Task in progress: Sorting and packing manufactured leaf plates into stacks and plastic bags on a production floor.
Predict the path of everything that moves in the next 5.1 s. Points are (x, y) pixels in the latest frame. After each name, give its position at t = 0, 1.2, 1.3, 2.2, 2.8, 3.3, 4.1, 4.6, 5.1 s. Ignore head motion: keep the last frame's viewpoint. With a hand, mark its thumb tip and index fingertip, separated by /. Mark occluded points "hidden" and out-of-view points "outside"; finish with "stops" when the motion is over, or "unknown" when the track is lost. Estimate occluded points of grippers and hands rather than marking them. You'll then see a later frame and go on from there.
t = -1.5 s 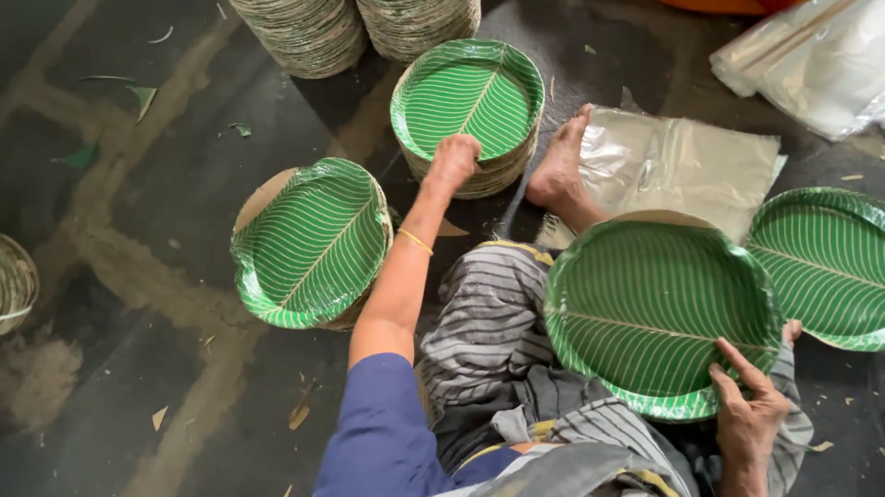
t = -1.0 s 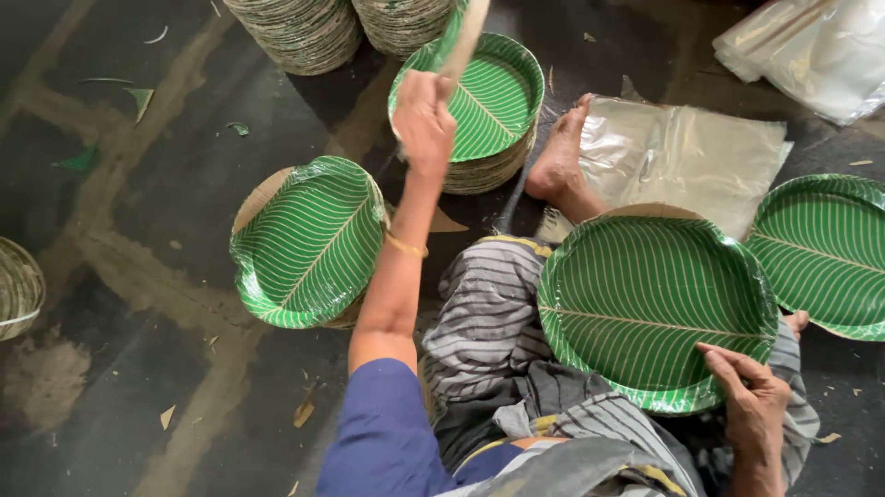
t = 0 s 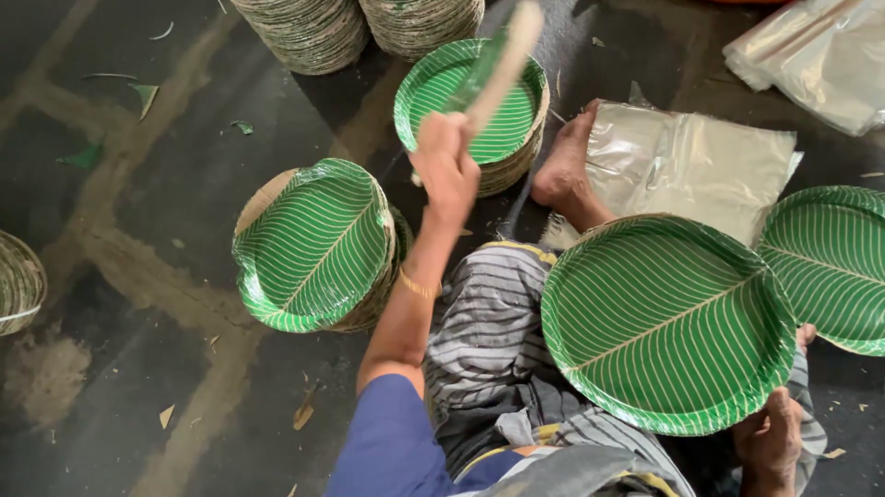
stack of green leaf plates: (668, 329) (671, 330) (673, 333) (692, 279) (755, 293) (693, 274) (829, 340) (738, 318) (677, 301)
green leaf plate: (491, 80) (672, 323) (674, 326) (709, 281) (557, 250) (528, 259) hidden hidden hidden
small bunch of green leaf plates: (463, 104) (471, 109) (475, 102) (546, 274) (546, 274) (551, 268) (557, 261) (589, 216) (630, 294)
left hand: (465, 135)/(470, 132) (466, 157)/(471, 157) (465, 145)/(471, 143) (654, 397)/(662, 374) (545, 322)/(544, 317) (561, 331)/(588, 289) (499, 340)/(508, 310) (577, 281)/(570, 285) (640, 354)/(646, 342)
right hand: (774, 399)/(754, 400) (749, 401)/(764, 398) (751, 405)/(765, 398) (763, 394)/(738, 388) (804, 405)/(813, 403) (778, 380)/(760, 374) (879, 446)/outside (787, 401)/(807, 352) (674, 353)/(688, 321)

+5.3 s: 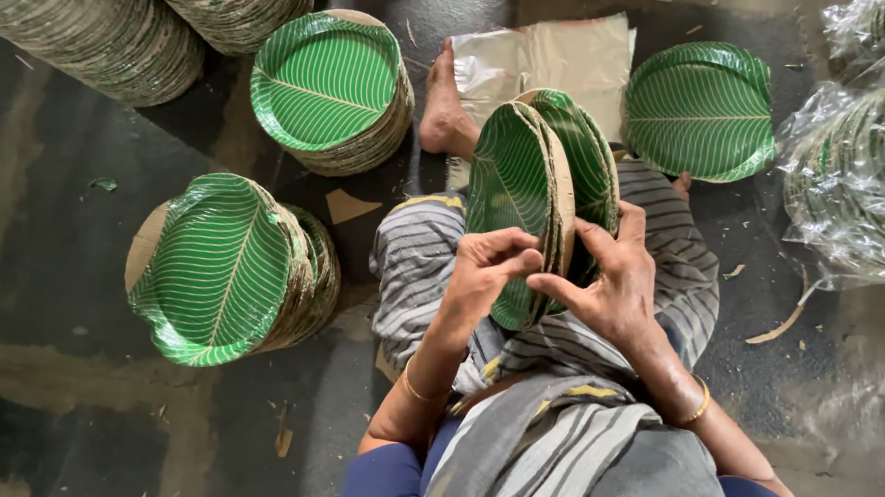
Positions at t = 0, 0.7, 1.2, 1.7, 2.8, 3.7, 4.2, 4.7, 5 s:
stack of green leaf plates: (556, 204) (548, 202) (557, 205) (552, 210) (671, 214) (699, 238) (698, 241) (672, 242) (653, 262)
small bunch of green leaf plates: (520, 214) (511, 213) (456, 213) (517, 219) (478, 168) hidden hidden hidden hidden
left hand: (534, 257)/(538, 249) (539, 262)/(538, 249) (446, 243)/(450, 229) (548, 265)/(540, 255) (490, 221)/(479, 198) (580, 223)/(582, 191) (567, 217)/(571, 186) (549, 212)/(554, 195) (538, 195)/(539, 205)
right hand: (537, 278)/(565, 219) (525, 299)/(555, 230) (560, 273)/(579, 232) (536, 303)/(564, 240) (722, 279)/(808, 207) (770, 297)/(785, 288) (751, 294)/(767, 274) (729, 226)/(755, 191) (554, 282)/(583, 219)

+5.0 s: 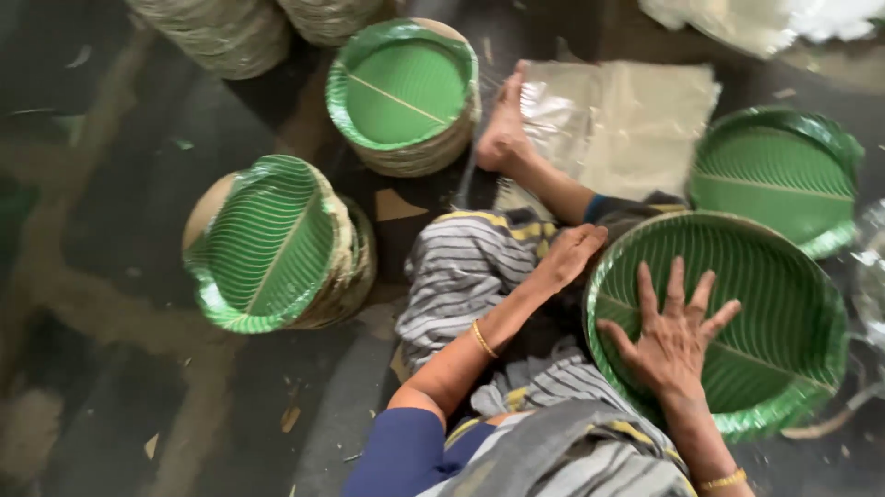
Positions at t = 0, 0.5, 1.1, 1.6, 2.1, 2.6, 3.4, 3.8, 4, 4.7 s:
stack of green leaf plates: (715, 324) (720, 327) (731, 347) (745, 359) (745, 345) (753, 320) (737, 333) (733, 340) stops
clear plastic bag: hidden hidden hidden hidden (651, 151) (651, 161) (646, 132) (758, 214) (806, 280) (760, 309)
left hand: (601, 230)/(599, 241) (537, 237)/(520, 231) (550, 230)/(545, 230) (560, 238)/(546, 234) (647, 208)/(645, 196) (644, 194)/(639, 188) (591, 95)/(594, 102) (691, 247)/(687, 246) (743, 370)/(740, 358) (636, 211)/(645, 194)
right hand: (604, 322)/(648, 264) (599, 328)/(641, 271) (657, 349)/(724, 285) (667, 342)/(748, 300) (633, 330)/(690, 278) (634, 323)/(688, 276) (630, 310)/(687, 264) (691, 321)/(710, 270) (835, 380)/(809, 334) (861, 402)/(851, 398)

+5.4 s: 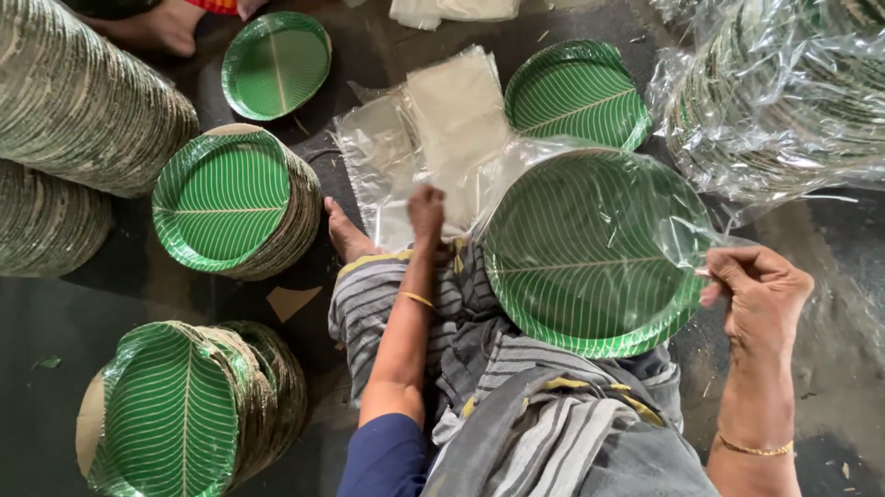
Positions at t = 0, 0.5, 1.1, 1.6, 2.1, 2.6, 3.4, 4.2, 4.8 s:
clear plastic bag: (581, 214) (603, 236) (570, 213) (550, 215) (544, 224) (529, 221) (607, 198) (577, 203) (602, 69)
left hand: (442, 192)/(443, 196) (521, 171)/(528, 177) (492, 224)/(488, 209) (530, 221)/(528, 231) (541, 225)/(540, 235) (592, 240)/(588, 215) (592, 259)/(592, 191) (541, 207)/(570, 154) (420, 118)/(447, 69)
right hand: (717, 250)/(714, 250) (707, 253)/(702, 259) (610, 250)/(619, 253) (625, 245)/(615, 265) (606, 254)/(601, 255) (590, 266)/(634, 181) (635, 206)/(635, 199) (650, 224)/(622, 202) (686, 123)/(722, 80)

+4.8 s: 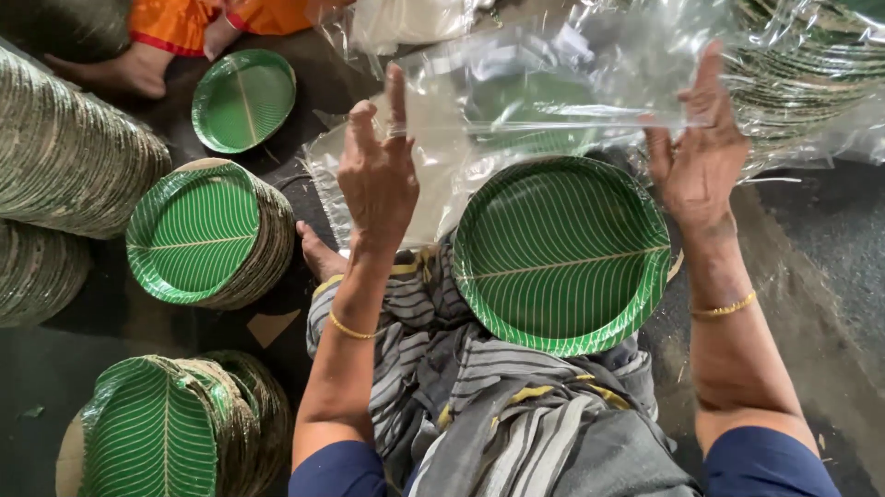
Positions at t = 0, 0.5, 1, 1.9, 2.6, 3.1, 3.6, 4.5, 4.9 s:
stack of green leaf plates: (561, 255) (561, 255) (561, 255) (590, 274) (583, 211) (631, 113) hidden hidden hidden
clear plastic bag: (553, 83) (542, 114) (556, 170) (575, 244) (579, 214) (628, 118) hidden hidden hidden
bunch of green leaf plates: hidden hidden hidden hidden hidden hidden (178, 259) (475, 236) (492, 249)
left hand: (383, 140)/(405, 91) (444, 187)/(448, 158) (453, 205)/(457, 203) (499, 354)/(490, 347) (454, 237)/(453, 240) (431, 316)/(422, 319) (296, 271)/(292, 274) (471, 273)/(475, 268) (517, 284)/(526, 256)
right hand: (638, 128)/(667, 86) (616, 175)/(620, 167) (662, 190)/(654, 177) (694, 253)/(702, 252) (728, 240)/(738, 220) (758, 168)/(759, 148) (605, 201)/(598, 192) (552, 262)/(500, 195) (524, 289)/(535, 209)

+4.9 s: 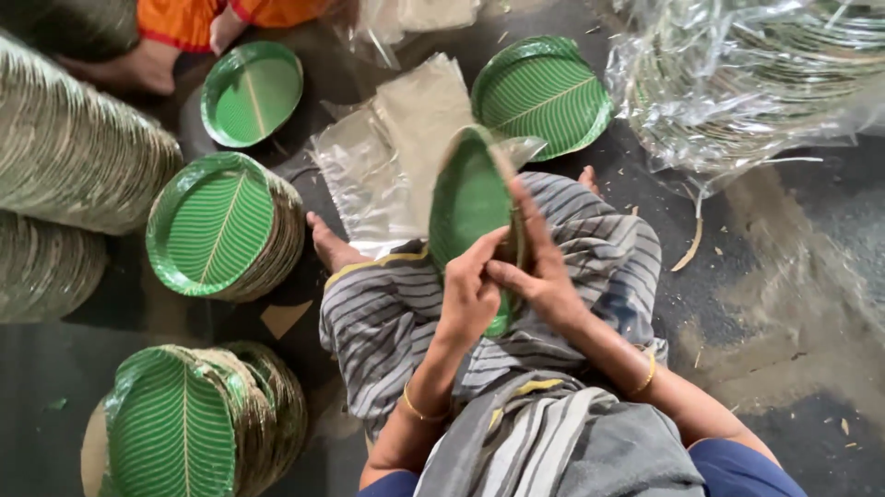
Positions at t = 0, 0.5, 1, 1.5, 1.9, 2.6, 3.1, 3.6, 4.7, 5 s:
bunch of green leaf plates: (477, 228) (502, 193) (519, 220) (569, 223) (594, 243) (567, 215) (527, 236) (519, 229) (534, 204) (460, 259)
few green leaf plates with bent rims: (542, 97) (542, 97) (542, 97) (542, 97) (526, 89) (452, 75) (562, 236) (517, 223) (546, 189) (477, 243)
left hand: (501, 260)/(508, 233) (411, 271)/(424, 260) (423, 285)/(434, 278) (459, 234)/(468, 215) (533, 161)/(531, 143) (417, 113)/(415, 107) (451, 269)/(458, 273) (451, 279)/(453, 280) (358, 263)/(332, 250) (265, 276)/(253, 274)
right hand: (505, 263)/(517, 187) (843, 267)/(830, 260) (578, 246)/(569, 200) (619, 283)/(636, 234) (626, 316)/(637, 267) (625, 282)/(646, 220) (639, 231)/(624, 208) (573, 247)/(599, 194) (611, 212)/(606, 204) (533, 264)/(525, 247)

